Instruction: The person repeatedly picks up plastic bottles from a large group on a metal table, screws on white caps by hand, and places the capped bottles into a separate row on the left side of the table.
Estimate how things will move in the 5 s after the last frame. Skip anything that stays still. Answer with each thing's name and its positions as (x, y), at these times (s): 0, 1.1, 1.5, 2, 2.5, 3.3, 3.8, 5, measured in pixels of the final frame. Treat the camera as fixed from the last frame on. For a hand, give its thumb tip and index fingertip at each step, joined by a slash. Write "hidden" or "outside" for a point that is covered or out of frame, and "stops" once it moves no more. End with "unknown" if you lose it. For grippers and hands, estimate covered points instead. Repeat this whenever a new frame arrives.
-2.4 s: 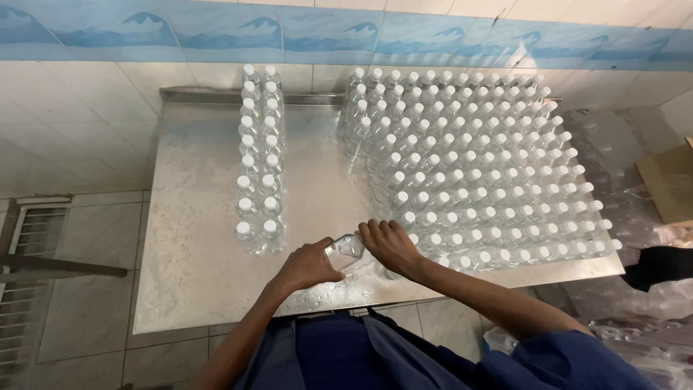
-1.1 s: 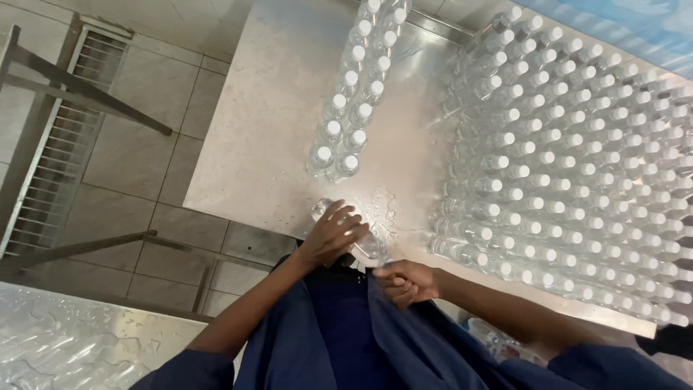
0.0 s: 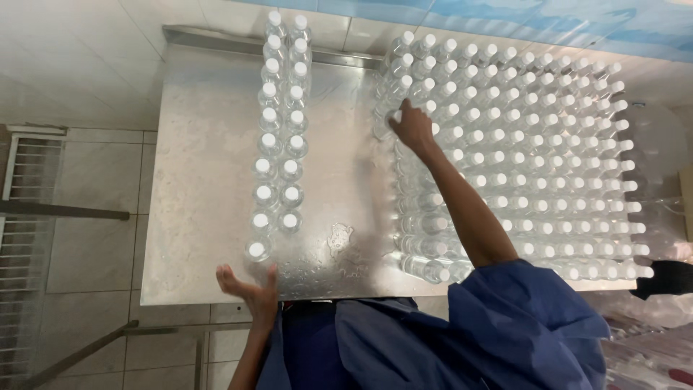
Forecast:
clear plastic bottle with white cap: (388, 122) (383, 266) (366, 253) (376, 270) (381, 276) (379, 266) (377, 264) (365, 267)
left hand: (274, 267)/(227, 268) (381, 291)/(389, 250) (381, 280)/(376, 241) (385, 301)/(385, 254) (378, 295)/(385, 262) (376, 291)/(380, 256) (373, 289)/(376, 256) (355, 274)/(379, 250)
right hand: (390, 117)/(402, 110) (412, 273)/(427, 272) (413, 266)/(421, 226) (416, 235)/(411, 227) (410, 296)/(435, 290) (410, 269)/(419, 263) (412, 259)/(421, 252) (401, 303)/(425, 288)

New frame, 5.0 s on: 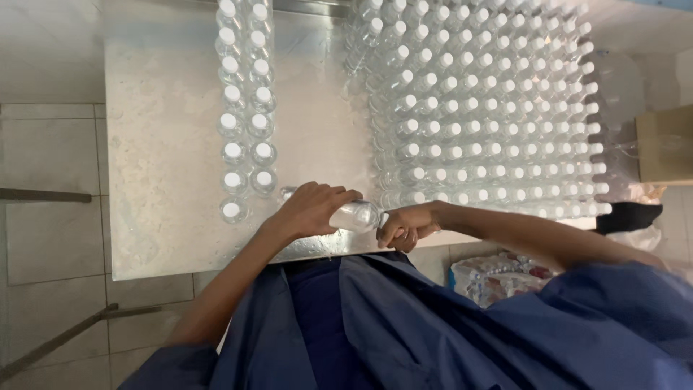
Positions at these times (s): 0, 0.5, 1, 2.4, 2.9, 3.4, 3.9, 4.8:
clear plastic bottle with white cap: (341, 213) (285, 222) (268, 221) (260, 210) stops
clear plastic bottle with white cap: (367, 38) (367, 38) (367, 38) (345, 177) (339, 161) (337, 140) (341, 225) (384, 268)
left hand: (332, 225)/(355, 200) (304, 226)/(286, 205) (285, 224)/(256, 219) (362, 188)/(351, 177) (359, 170)/(348, 157) (379, 180)/(348, 136) (366, 262)/(344, 222) (400, 308)/(392, 281)
right hand: (379, 248)/(402, 231) (345, 214)/(347, 217) (367, 139)/(365, 130) (424, 140)/(413, 130) (465, 176)/(454, 171) (444, 201)/(432, 193) (412, 234)/(404, 216) (423, 246)/(424, 246)

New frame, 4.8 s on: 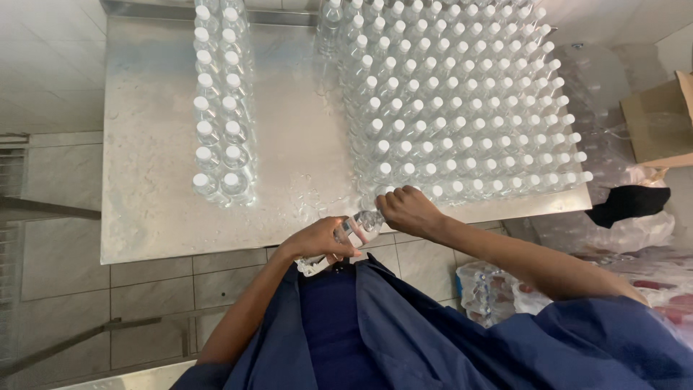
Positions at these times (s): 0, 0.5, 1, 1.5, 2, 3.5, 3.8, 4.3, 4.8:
clear plastic bottle with white cap: (352, 232) (345, 202) (364, 208) (373, 210) (375, 211) (213, 227) (212, 218) (209, 210) (209, 210)
clear plastic bottle with white cap: (331, 18) (331, 18) (331, 18) (331, 18) (331, 18) (331, 18) (331, 18) (328, 31) (335, 139)
left hand: (360, 258)/(358, 240) (359, 228)/(346, 199) (372, 232)/(361, 200) (377, 231)/(369, 208) (388, 234)/(378, 215) (238, 218)/(203, 215) (234, 212)/(194, 205) (208, 242)/(160, 242) (352, 170)/(344, 149)
right hand: (390, 209)/(390, 208) (381, 184)/(372, 163) (397, 205)/(402, 188) (411, 207)/(409, 200) (409, 192)/(414, 186) (330, 99)/(331, 105) (338, 15)/(340, 2) (320, 36)/(324, 25) (336, 83)/(332, 95)

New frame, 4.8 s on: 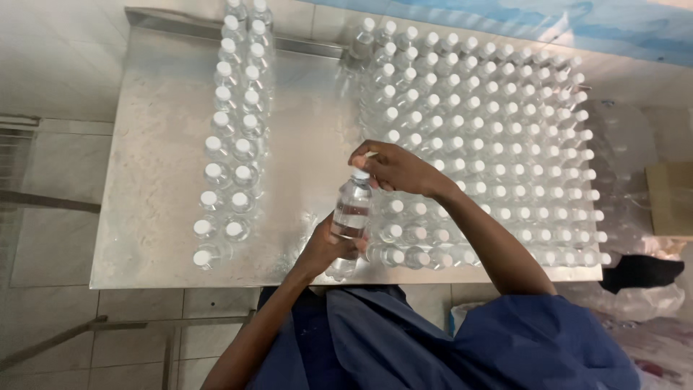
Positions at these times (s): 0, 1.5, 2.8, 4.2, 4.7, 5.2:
clear plastic bottle with white cap: (352, 211) (363, 194) (369, 269) (246, 263) (236, 265) (240, 265)
left hand: (366, 245)/(359, 215) (377, 234)/(356, 186) (373, 297)/(364, 270) (263, 264)/(231, 264) (258, 261)/(227, 263) (265, 267)/(220, 278)
right hand: (361, 159)/(355, 167) (443, 223)/(451, 203) (398, 225)/(401, 231) (358, 257)/(367, 266) (352, 216)/(357, 223) (363, 28)/(372, 15)

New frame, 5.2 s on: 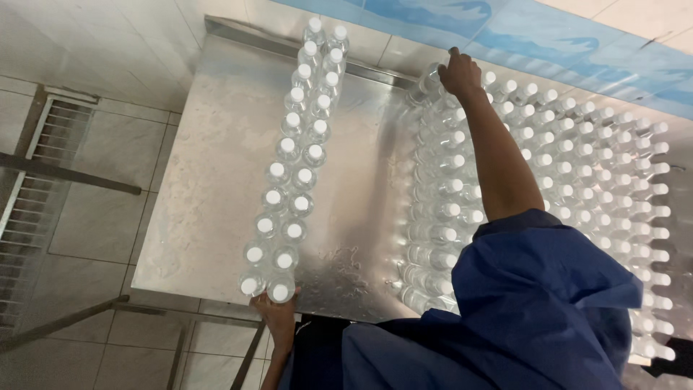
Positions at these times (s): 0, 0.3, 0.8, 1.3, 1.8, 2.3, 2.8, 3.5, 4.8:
clear plastic bottle with white cap: (431, 83) (414, 99) (426, 263) (397, 240) (431, 273) (426, 283) (432, 286) (436, 305) (412, 279)
left hand: (300, 290)/(255, 293) (316, 322)/(312, 318) (436, 302)/(430, 282) (409, 265)/(402, 249) (451, 324)/(430, 276) (429, 326)/(417, 283) (433, 330)/(426, 286) (445, 362)/(430, 318) (398, 281)/(407, 263)
right hand: (441, 64)/(452, 51) (408, 100)/(419, 77) (444, 229)/(439, 226) (544, 320)/(524, 314) (508, 267)/(499, 254) (474, 294)/(476, 264) (476, 288)/(475, 269) (481, 287)/(488, 297) (455, 306)/(438, 286)

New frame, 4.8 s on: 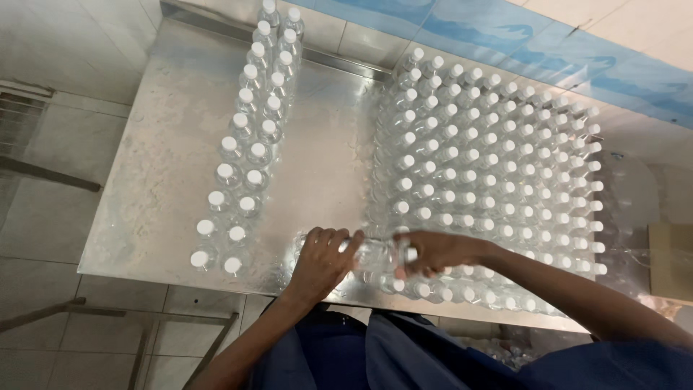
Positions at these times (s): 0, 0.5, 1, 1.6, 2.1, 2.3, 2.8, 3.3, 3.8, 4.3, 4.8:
clear plastic bottle with white cap: (366, 253) (321, 104) (317, 48) stops
clear plastic bottle with white cap: (412, 62) (412, 62) (412, 62) (387, 71) (360, 190) (355, 210) (354, 187) (386, 165) (405, 241) (383, 275) (373, 265)
left hand: (352, 256)/(359, 235) (338, 210)/(312, 178) (330, 240)/(313, 210) (324, 242)/(312, 217) (377, 236)/(367, 192) (365, 237)/(358, 217) (361, 210)/(353, 191) (401, 205)/(389, 162) (412, 279)/(397, 236) (380, 298)/(380, 262) (358, 273)/(368, 249)
right hand: (403, 274)/(390, 259) (321, 99)/(326, 87) (338, 50)/(338, 35) (388, 69)/(390, 57) (372, 150)/(365, 135) (430, 185)/(420, 170) (482, 280)/(470, 274) (503, 294)/(489, 288) (467, 277)/(471, 260) (415, 293)/(416, 274) (409, 288)/(418, 281)

